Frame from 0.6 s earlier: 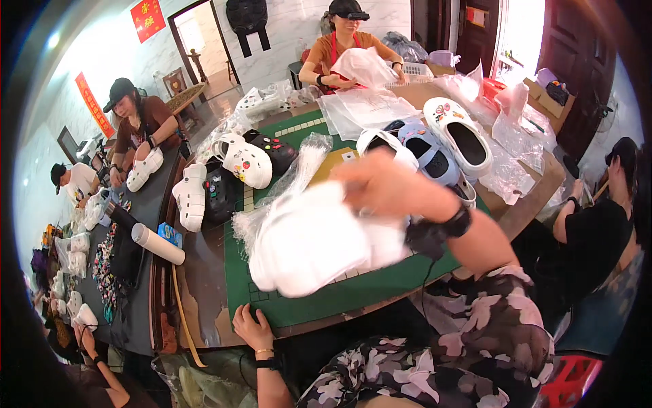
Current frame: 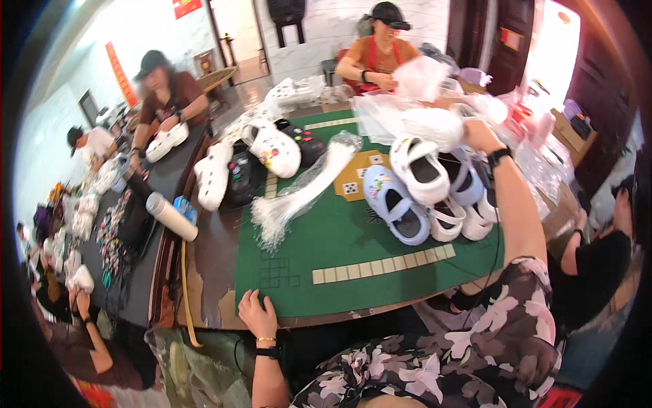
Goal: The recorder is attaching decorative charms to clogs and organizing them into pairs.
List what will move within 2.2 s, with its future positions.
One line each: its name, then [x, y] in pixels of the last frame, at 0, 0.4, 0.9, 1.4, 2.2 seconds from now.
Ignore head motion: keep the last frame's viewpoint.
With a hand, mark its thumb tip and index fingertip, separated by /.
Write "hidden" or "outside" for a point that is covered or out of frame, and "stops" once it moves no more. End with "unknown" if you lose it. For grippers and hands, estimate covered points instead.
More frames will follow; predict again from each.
white clogs in a plastic bag: [432, 128] [434, 124] [379, 127] hidden hidden
white clog with colorful charms: [273, 148] [273, 148] [273, 148] [277, 145] [235, 173]
left hand: [265, 300]/[255, 292] [265, 297]/[259, 294] [272, 296]/[266, 293] [276, 297]/[269, 294] [274, 302]/[269, 298]
right hand: [465, 132]/[463, 130] [464, 112]/[461, 110] [301, 140]/[287, 128] [282, 147]/[264, 135] [217, 154]/[202, 145]

